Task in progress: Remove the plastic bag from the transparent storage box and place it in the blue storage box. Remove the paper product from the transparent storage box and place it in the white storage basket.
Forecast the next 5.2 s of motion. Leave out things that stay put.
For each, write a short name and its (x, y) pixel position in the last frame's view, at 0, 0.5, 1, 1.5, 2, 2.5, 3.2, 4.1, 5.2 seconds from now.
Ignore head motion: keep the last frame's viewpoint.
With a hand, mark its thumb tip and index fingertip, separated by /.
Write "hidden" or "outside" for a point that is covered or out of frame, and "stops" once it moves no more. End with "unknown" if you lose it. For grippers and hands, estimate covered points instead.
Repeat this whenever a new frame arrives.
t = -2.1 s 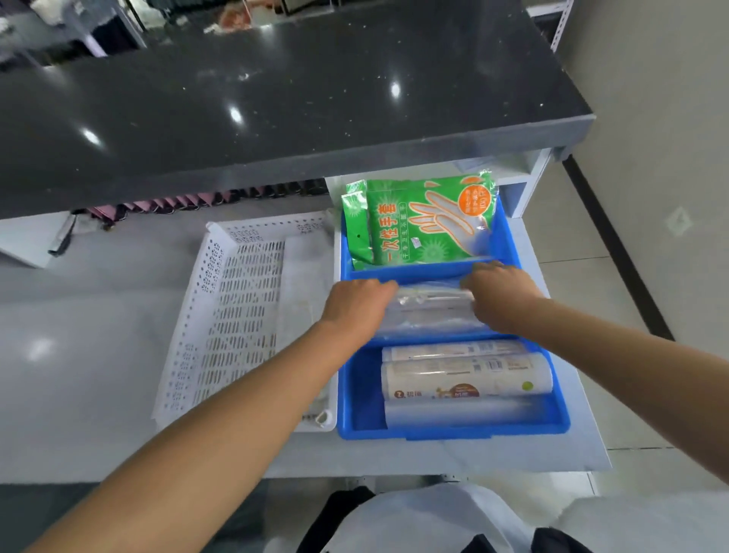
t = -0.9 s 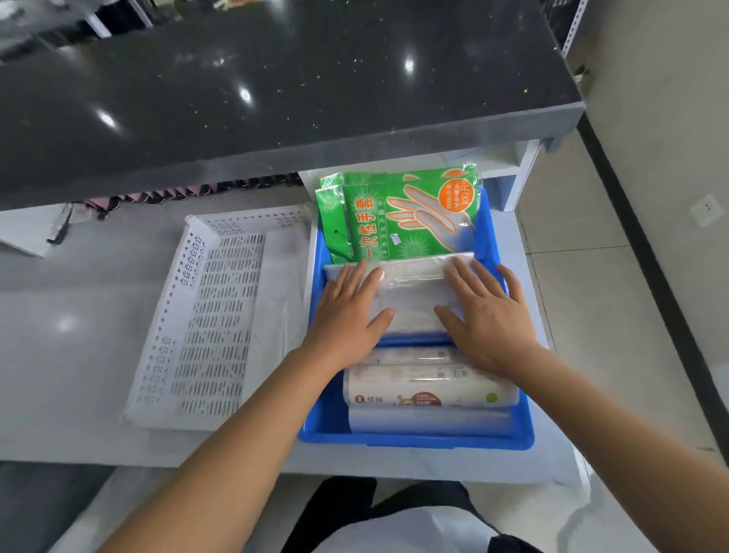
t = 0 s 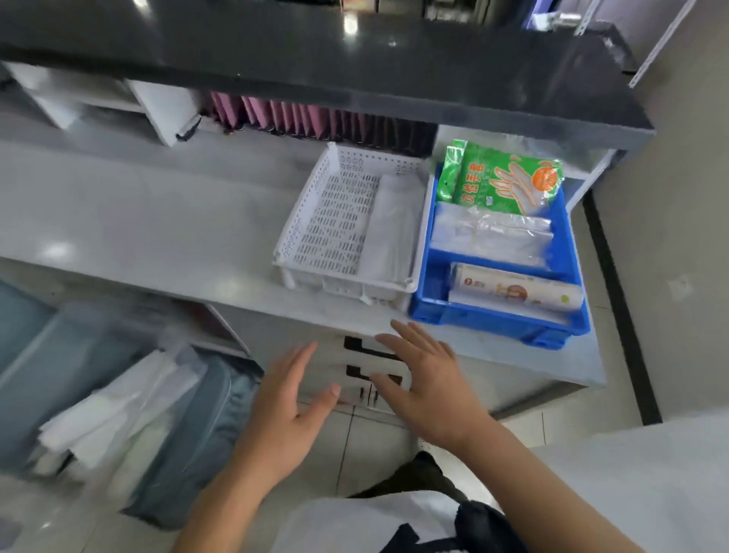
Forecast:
white banded paper bundle: (108, 397) (108, 397) (108, 397) (108, 397) (108, 397) (109, 393) (28, 414) outside (333, 206)
left hand: (340, 382)/(317, 333) (263, 424)/(242, 370) (66, 519)/(32, 493) (1, 441)/outside (86, 433)/(75, 434) (97, 412)/(86, 397) (31, 439)/(18, 438) outside (285, 222)/(292, 206)
right hand: (374, 368)/(377, 326) (303, 423)/(309, 373) (98, 469)/(94, 432) (59, 378)/(63, 370) (132, 389)/(139, 381) (140, 388)/(147, 386) (116, 390)/(128, 387) outside (338, 191)/(340, 188)

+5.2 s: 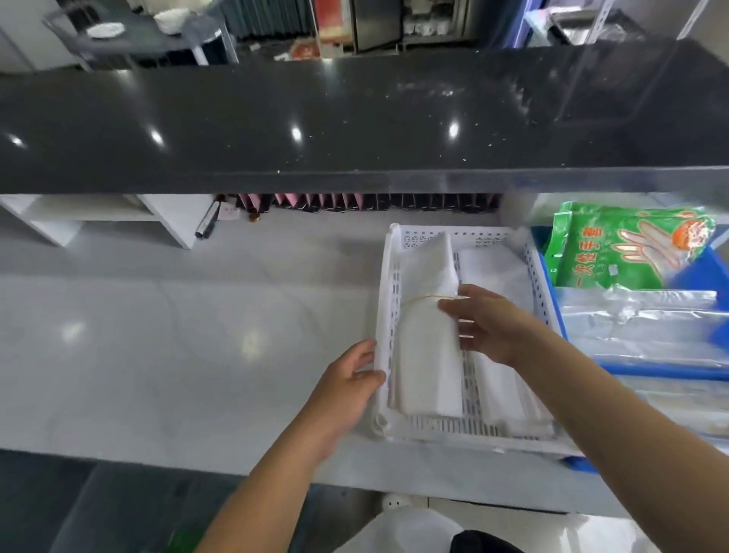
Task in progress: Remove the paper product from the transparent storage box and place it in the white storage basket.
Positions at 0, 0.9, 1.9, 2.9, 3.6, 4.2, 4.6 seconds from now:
white banded paper bundle: (431, 325) (413, 333) hidden hidden hidden (418, 317) (418, 317)
white banded paper bundle: outside outside outside outside outside outside (306, 467)
left hand: (382, 370)/(381, 337) (366, 400)/(365, 362) outside outside outside outside (305, 513)/(304, 478)
right hand: (438, 308)/(437, 301) (410, 359)/(424, 316) outside outside outside outside (334, 443)/(327, 382)

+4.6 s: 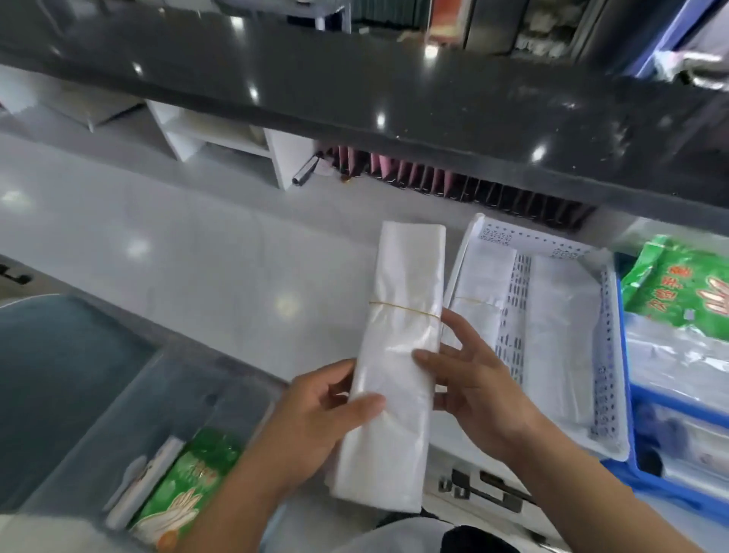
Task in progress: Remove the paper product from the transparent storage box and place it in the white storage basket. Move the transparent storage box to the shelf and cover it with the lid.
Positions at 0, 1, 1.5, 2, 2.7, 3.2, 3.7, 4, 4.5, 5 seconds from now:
white banded paper bundle: (395, 363) (475, 311) (478, 311) (478, 311) (478, 311) (478, 311) (478, 311) (478, 311) hidden hidden
transparent storage box: (160, 468) (160, 468) (160, 468) (160, 468) (172, 484) (151, 534) outside outside outside outside
left hand: (385, 398)/(389, 372) (449, 351)/(440, 319) (306, 444)/(294, 380) outside outside outside outside outside outside outside
right hand: (414, 358)/(415, 313) (483, 322)/(494, 291) (345, 432)/(367, 376) outside (184, 445)/(198, 410) (168, 416)/(197, 423) (269, 516)/(277, 551) outside outside unknown

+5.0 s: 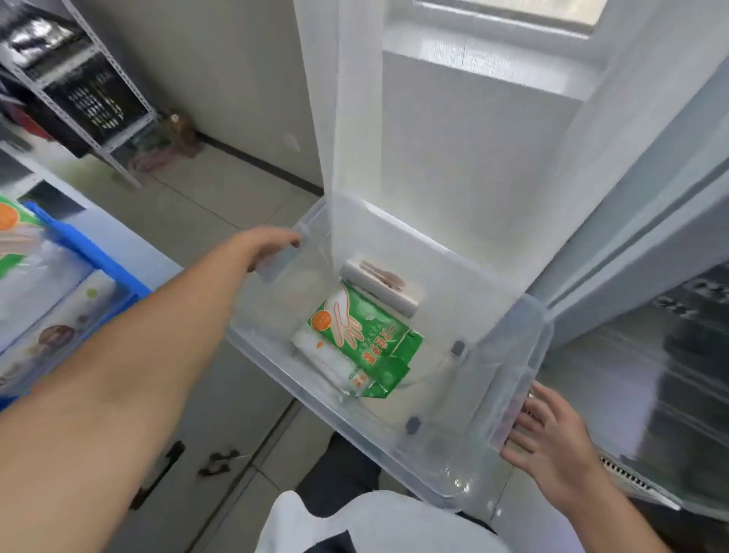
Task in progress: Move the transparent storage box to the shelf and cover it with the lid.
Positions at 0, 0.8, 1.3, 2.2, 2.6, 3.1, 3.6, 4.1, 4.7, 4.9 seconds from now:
transparent storage box: (390, 348) (316, 192) (258, 143) (124, 78) (41, 88) outside outside outside outside outside
left hand: (299, 244)/(292, 251) (244, 119)/(239, 127) (166, 104)/(161, 115) (54, 111)/(57, 114) outside outside outside outside outside outside
right hand: (525, 383)/(499, 391) (394, 167)/(383, 191) (327, 82)/(321, 103) (138, 1)/(145, 17) (30, 20)/(47, 35) outside outside outside outside outside

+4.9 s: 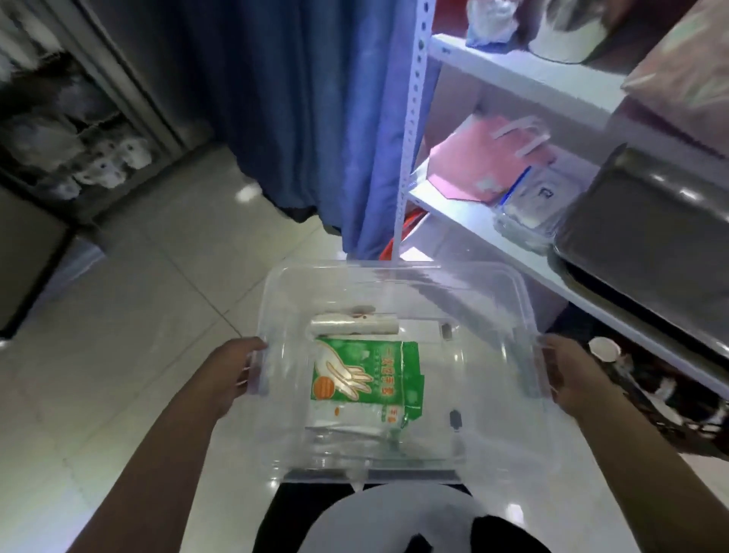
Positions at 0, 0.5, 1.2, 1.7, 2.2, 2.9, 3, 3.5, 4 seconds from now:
transparent storage box: (396, 374) (409, 333) (417, 343) (411, 345) stops
transparent box lid: hidden (484, 283) (484, 283) (484, 283) (475, 280) (449, 287) (445, 293) (421, 340) (415, 349)
left hand: (264, 347)/(265, 351) (337, 292)/(338, 297) (382, 301)/(385, 303) (433, 282)/(442, 262) (426, 282)/(429, 276) (425, 273)/(423, 260) (417, 265)/(413, 249) (410, 260)/(413, 250) (391, 301)/(393, 296)
right hand: (532, 341)/(525, 347) (515, 395)/(510, 397) (470, 394)/(475, 395) (465, 378)/(479, 378) (464, 373)/(482, 373) (474, 356)/(511, 371) (481, 348)/(518, 364) (486, 365)/(487, 369) (459, 387)/(473, 387)

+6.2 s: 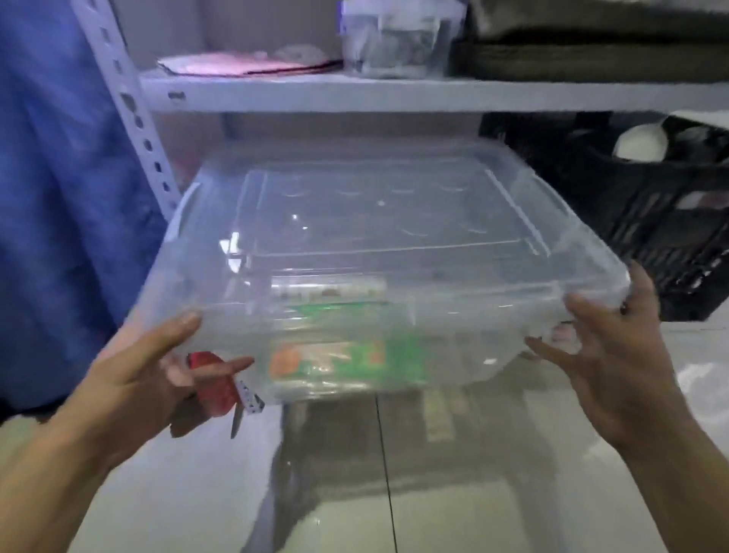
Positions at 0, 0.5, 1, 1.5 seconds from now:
transparent storage box: (382, 325) (382, 257) (375, 235) (370, 229)
transparent box lid: (382, 228) (383, 158) (376, 153) (372, 155)
left hand: (201, 313)/(221, 289) (296, 214)/(282, 183) (320, 207)/(292, 171) (324, 200)/(291, 160)
right hand: (557, 294)/(593, 253) (452, 207)/(498, 157) (438, 182)/(478, 152) (439, 194)/(483, 156)

